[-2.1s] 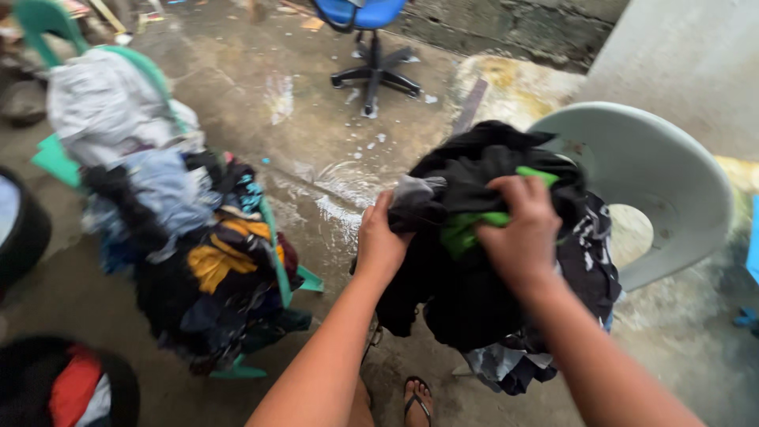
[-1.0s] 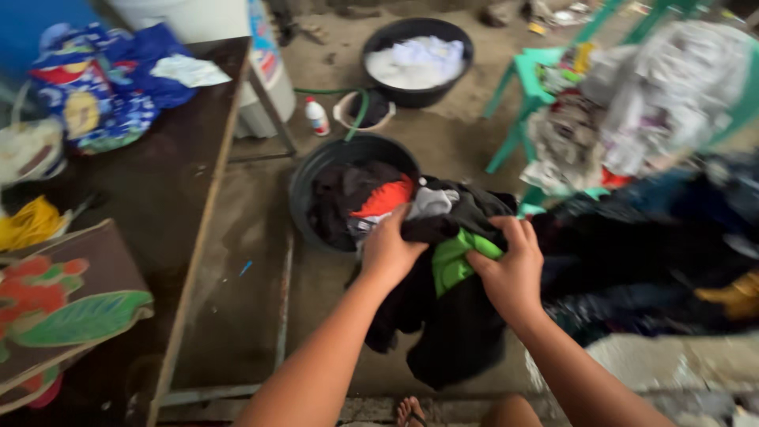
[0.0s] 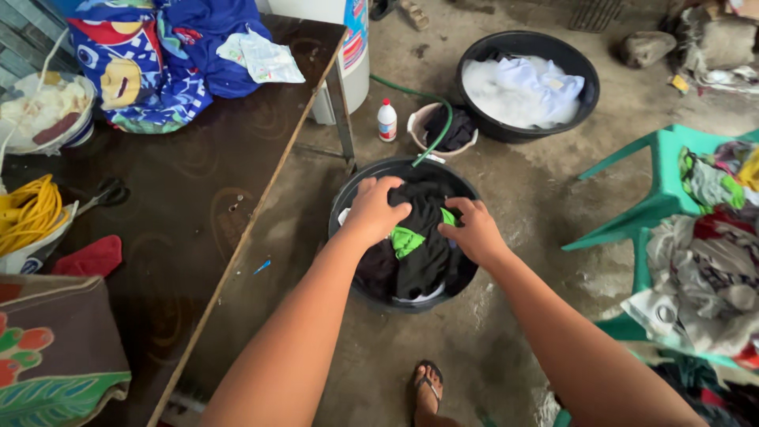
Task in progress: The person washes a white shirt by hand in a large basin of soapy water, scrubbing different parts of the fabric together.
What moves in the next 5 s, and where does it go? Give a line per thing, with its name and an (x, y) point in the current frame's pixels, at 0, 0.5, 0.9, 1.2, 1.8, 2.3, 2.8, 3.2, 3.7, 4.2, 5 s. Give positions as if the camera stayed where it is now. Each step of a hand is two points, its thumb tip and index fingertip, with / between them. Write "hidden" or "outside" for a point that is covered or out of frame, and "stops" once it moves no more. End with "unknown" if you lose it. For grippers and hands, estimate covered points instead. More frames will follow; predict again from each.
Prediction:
black and green clothes bundle: (417, 237) (391, 290) (391, 290) (391, 290) (391, 290) (391, 290) (391, 290) (391, 290) (391, 290) (391, 290) hidden
left hand: (406, 211)/(395, 182) (450, 346)/(444, 298) outside outside outside outside outside outside outside outside outside
right hand: (440, 230)/(449, 202) (466, 361)/(498, 320) outside outside unknown

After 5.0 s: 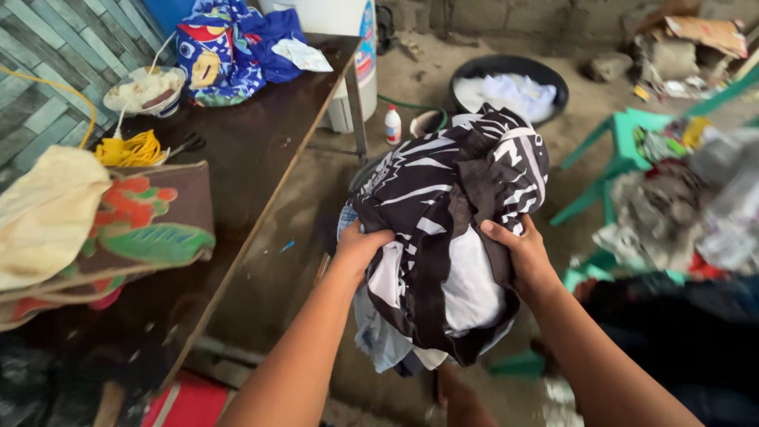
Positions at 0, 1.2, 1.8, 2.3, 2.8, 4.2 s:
black-and-white patterned clothes bundle: (448, 235) (402, 204) stops
left hand: (390, 235)/(382, 219) (415, 142)/(413, 137) (531, 251)/(533, 228) outside outside outside
right hand: (486, 226)/(496, 204) (456, 157)/(469, 150) (555, 277)/(584, 256) outside outside outside

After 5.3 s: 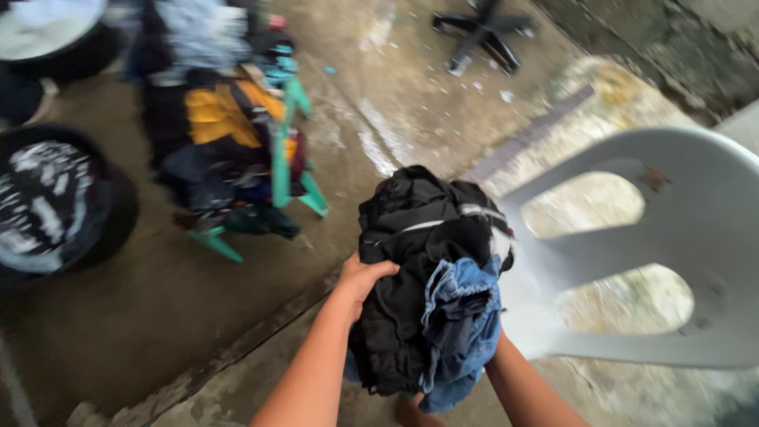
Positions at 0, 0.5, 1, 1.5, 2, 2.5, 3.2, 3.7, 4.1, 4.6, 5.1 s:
black and denim-blue clothes bundle: (433, 285) (282, 314) (108, 282) (10, 180) outside outside stops
white plastic chair: (569, 255) (569, 255) (569, 255) (569, 255) (569, 255) (569, 255) (569, 255) (569, 255) (569, 255) (569, 255) (504, 253)
left hand: (395, 268)/(386, 250) (181, 325)/(184, 319) outside outside outside outside outside (5, 115)/(41, 105) (138, 228)/(173, 212) (419, 195)/(432, 188) (514, 193)/(514, 183)
right hand: (445, 274)/(444, 260) (239, 315)/(251, 287) outside/(20, 259) outside outside outside outside (80, 172)/(103, 164) (207, 328)/(230, 317) (475, 285)/(483, 280) (553, 300)/(548, 284)

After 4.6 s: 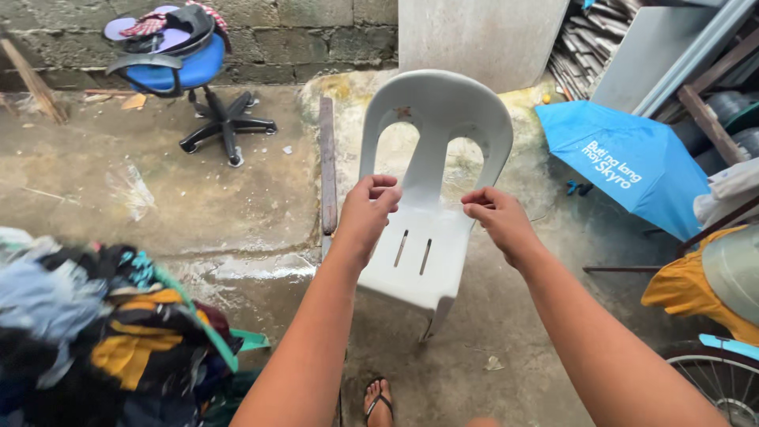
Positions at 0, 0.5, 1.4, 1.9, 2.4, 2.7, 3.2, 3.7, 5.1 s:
white plastic chair: (421, 213) (439, 197) (448, 249) (440, 312) (409, 342) (409, 385) (419, 414) (384, 414) (281, 418)
white plastic chair: hidden hidden hidden hidden hidden hidden (374, 408) (282, 404) outside
left hand: (398, 194)/(395, 186) (427, 148)/(419, 146) (428, 285)/(417, 280) (442, 382)/(428, 380) outside/(432, 420) outside outside outside outside
right hand: (466, 209)/(464, 205) (488, 188)/(476, 184) (542, 281)/(528, 276) outside/(502, 411) outside/(464, 416) outside outside outside (236, 352)/(261, 395)

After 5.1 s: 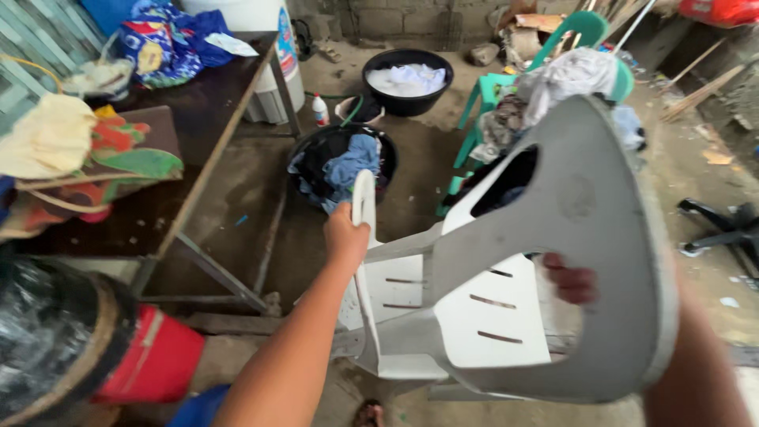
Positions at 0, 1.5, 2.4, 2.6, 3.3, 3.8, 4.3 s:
white plastic chair: (504, 273) (554, 323) (692, 333) (706, 307) (683, 172) (655, 123) (626, 86)
white plastic chair: (385, 285) (321, 205) stops
left hand: (362, 224)/(359, 211) (406, 181)/(402, 185) (669, 125)/(666, 129) (711, 113)/(705, 118) (678, 17)/(674, 22) outside outside
right hand: (592, 224)/(558, 244) (684, 278)/(643, 265) outside outside outside/(748, 93) (717, 32)/(700, 43) outside/(661, 8)

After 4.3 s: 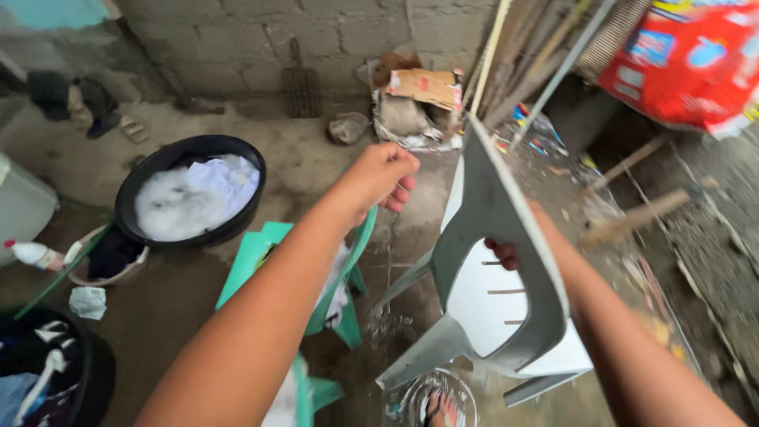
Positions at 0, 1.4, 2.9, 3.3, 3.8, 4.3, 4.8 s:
white plastic chair: (486, 279) (352, 148) (390, 211) (390, 211) (390, 211) (390, 211) hidden
left hand: (414, 163)/(413, 168) (334, 53)/(312, 51) (311, 26)/(302, 31) (272, 39)/(263, 43) (217, 59)/(206, 65) (138, 81)/(129, 87) (105, 126)/(98, 134)
right hand: (503, 212)/(491, 217) (375, 82)/(377, 99) (311, 26)/(305, 30) (274, 32)/(268, 35) (192, 47)/(183, 50) (121, 65)/(108, 67) (110, 110)/(103, 113)

